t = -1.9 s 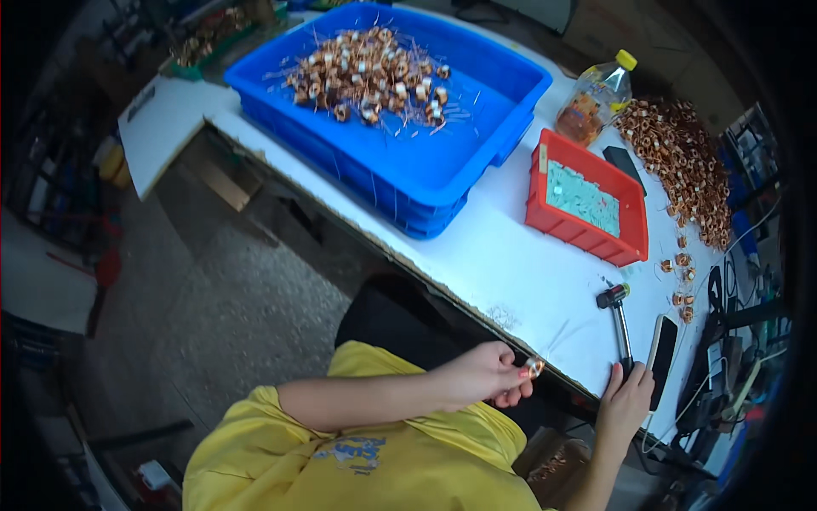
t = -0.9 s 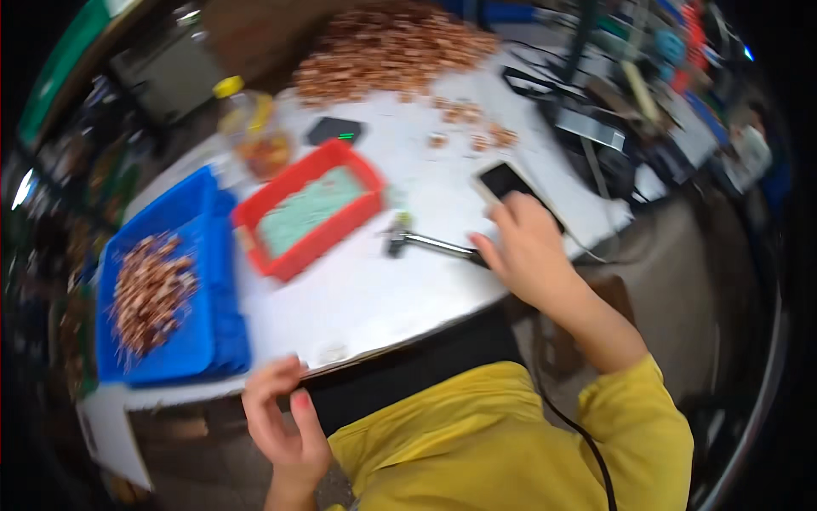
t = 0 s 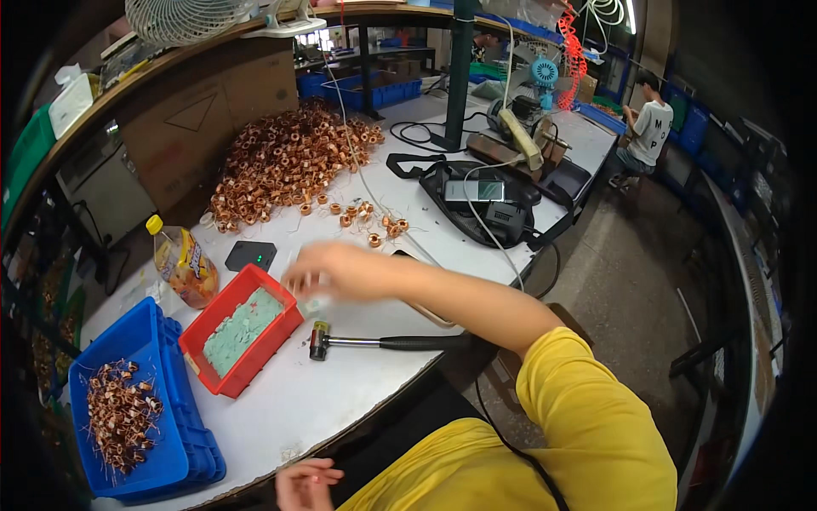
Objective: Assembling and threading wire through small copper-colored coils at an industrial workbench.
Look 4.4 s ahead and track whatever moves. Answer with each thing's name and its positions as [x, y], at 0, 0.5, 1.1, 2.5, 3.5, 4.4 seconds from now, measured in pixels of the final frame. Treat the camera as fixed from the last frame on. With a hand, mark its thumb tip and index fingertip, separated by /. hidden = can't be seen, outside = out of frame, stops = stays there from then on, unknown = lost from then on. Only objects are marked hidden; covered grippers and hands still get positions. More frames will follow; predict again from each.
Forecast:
copper wire coil: [310, 280] [353, 452] [363, 482] [355, 478] [338, 467] [375, 479]
left hand: [320, 480]/[318, 474] [349, 460]/[339, 436] [362, 475]/[360, 456] [359, 491]/[356, 465] [335, 478]/[333, 454] [385, 481]/[349, 466]
right hand: [313, 293]/[294, 286] [370, 458]/[358, 446] [374, 482]/[356, 474] [324, 455]/[342, 453] [382, 493]/[388, 490] [323, 437]/[352, 461]

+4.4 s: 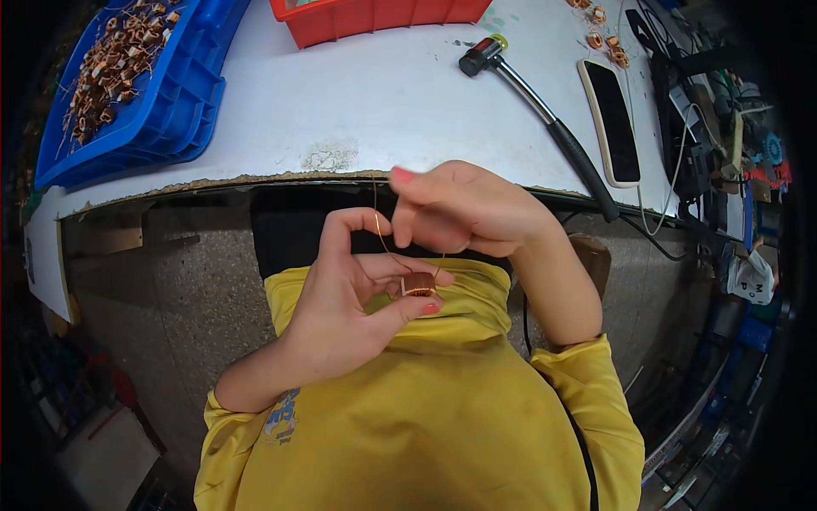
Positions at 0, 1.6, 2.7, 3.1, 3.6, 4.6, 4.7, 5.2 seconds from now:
copper wire coil: [417, 286] [367, 209] [323, 177] [417, 229] [434, 236] [364, 230] [364, 226] [381, 237]
small pale green spacer: hidden hidden hidden hidden hidden hidden [521, 15] [455, 211]
left hand: [430, 299]/[395, 241] [389, 223]/[361, 146] [314, 173]/[311, 139] [421, 225]/[396, 157] [432, 253]/[440, 236] [368, 242]/[388, 226] [370, 236]/[392, 218] [382, 251]/[406, 240]
right hand: [400, 175]/[407, 238] [420, 188]/[410, 179] [386, 233]/[375, 226] [439, 195]/[426, 198] [455, 204]/[452, 225] [525, 20]/[522, 13] [535, 32]/[528, 26] [472, 225]/[473, 219]

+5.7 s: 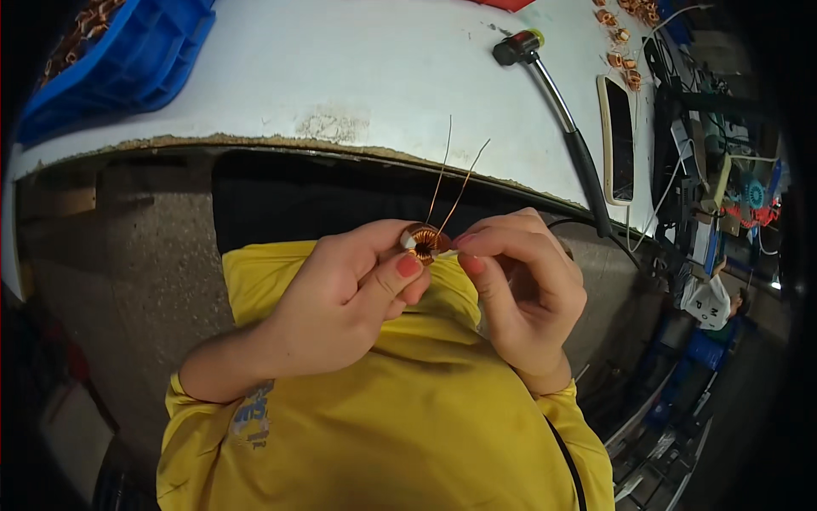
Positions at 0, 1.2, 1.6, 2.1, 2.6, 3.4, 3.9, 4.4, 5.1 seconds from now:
copper wire coil: [421, 243] [431, 251] [426, 251] [385, 223] [362, 201] [428, 154] [437, 150] [438, 263] hidden
small mallet with black grip: [571, 129] [571, 129] [571, 129] [568, 129] [615, 140] [575, 199] [557, 195] [608, 156] [561, 140]
small pale green spacer: [447, 254] [434, 269] hidden hidden hidden hidden hidden hidden hidden
left hand: [412, 262]/[439, 256] [404, 286]/[432, 243] [403, 288]/[428, 243] [409, 240]/[423, 208] [371, 197]/[389, 201] [422, 172]/[429, 182] [436, 166]/[448, 178] [437, 259]/[403, 253] [241, 151]/[231, 144]
right hand: [462, 264]/[466, 254] [457, 264]/[441, 268] [449, 263]/[436, 260] [561, 150]/[584, 123] [602, 148]/[605, 142] [549, 219]/[550, 227] [557, 202]/[564, 207] [609, 167]/[592, 193] [555, 147]/[559, 160]

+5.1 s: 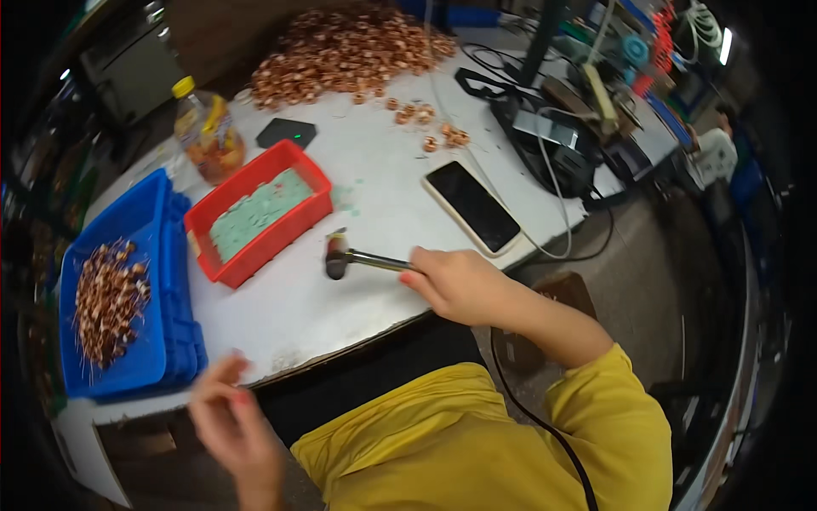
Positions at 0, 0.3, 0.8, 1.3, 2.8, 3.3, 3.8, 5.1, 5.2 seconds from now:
copper wire coil: [429, 144] [429, 144] [437, 138] [445, 131] [383, 390] [371, 401] [389, 423] [355, 389] [357, 388]
left hand: [245, 390]/[240, 389] [355, 398]/[353, 394] [369, 408]/[364, 406] [376, 401]/[373, 401] [394, 407]/[385, 375] [363, 412]/[364, 389] [379, 440]/[381, 414] [344, 402]/[339, 371] [350, 398]/[344, 367]
right hand: [411, 277]/[426, 277] [386, 260]/[403, 245] [424, 142]/[433, 138] [443, 112]/[450, 103] [396, 354]/[392, 349] [387, 413]/[386, 406] [359, 365]/[376, 378] [395, 418]/[384, 416] [392, 416]/[383, 414]

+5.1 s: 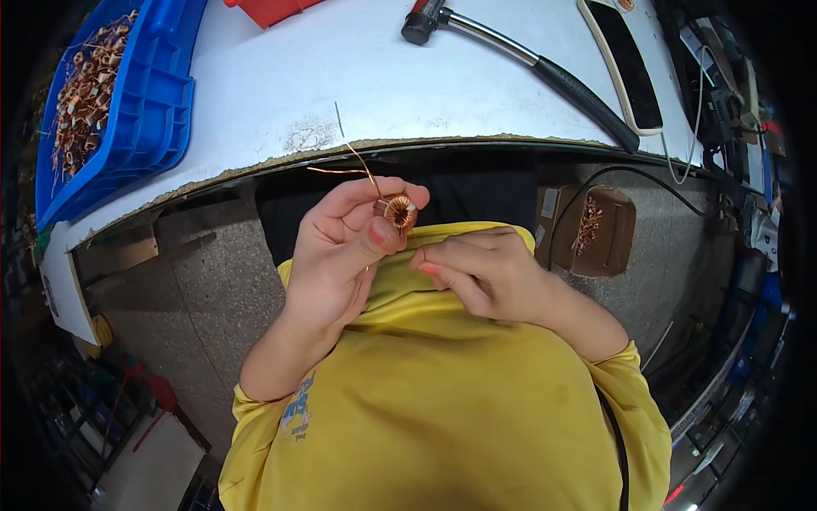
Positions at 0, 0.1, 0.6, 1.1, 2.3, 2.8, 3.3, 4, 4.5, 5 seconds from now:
copper wire coil: [400, 212] [402, 210] [451, 280] [463, 303] [380, 185] [342, 191] [378, 196] [449, 229] [429, 241] [415, 206]
left hand: [386, 231]/[392, 177] [398, 226]/[402, 174] [464, 305]/[446, 253] [463, 318]/[426, 264] [392, 200]/[360, 124] [334, 189]/[338, 147] [399, 206]/[372, 130] [445, 238]/[454, 215] [436, 251]/[448, 246] [416, 212]/[435, 218]
right hand: [440, 272]/[428, 266] [438, 269]/[427, 262] [454, 175]/[447, 229] [474, 236]/[472, 238] [383, 271]/[366, 240] [434, 224]/[430, 223] [475, 196]/[461, 179] [448, 183]/[455, 214] [588, 50]/[580, 89] [514, 5]/outside

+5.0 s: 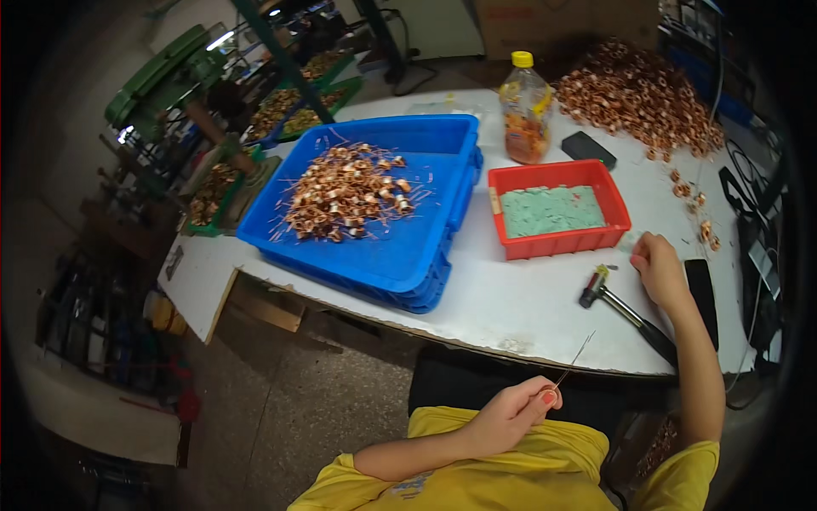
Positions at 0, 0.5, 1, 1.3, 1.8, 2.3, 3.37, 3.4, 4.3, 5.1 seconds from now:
copper wire coil: [550, 393] [547, 395] [549, 393] [547, 398] [551, 401] [556, 402] [511, 392] [510, 390] [554, 353] [560, 351]
small mallet with black grip: [640, 323] [640, 323] [640, 323] [640, 323] [640, 323] [640, 323] [628, 310] [632, 308] [635, 382] [665, 370]
small pale green spacer: hidden hidden [577, 382] [561, 400] [555, 406] hidden hidden hidden hidden hidden
left hand: [551, 396]/[558, 403] [549, 395]/[555, 408] [546, 399]/[558, 394] [542, 405]/[559, 401] [544, 413]/[559, 410] [541, 420]/[560, 411] [520, 393]/[528, 403] [520, 392]/[527, 402] [547, 378]/[557, 365] [557, 371]/[562, 360]
right hand: [637, 260]/[640, 256] [647, 255]/[641, 252] [588, 386]/[586, 376] [571, 407]/[572, 399] [570, 412]/[562, 406] [560, 425]/[557, 408] [640, 333]/[652, 316] [642, 332]/[654, 316] [629, 395]/[639, 397] [661, 384]/[665, 370]

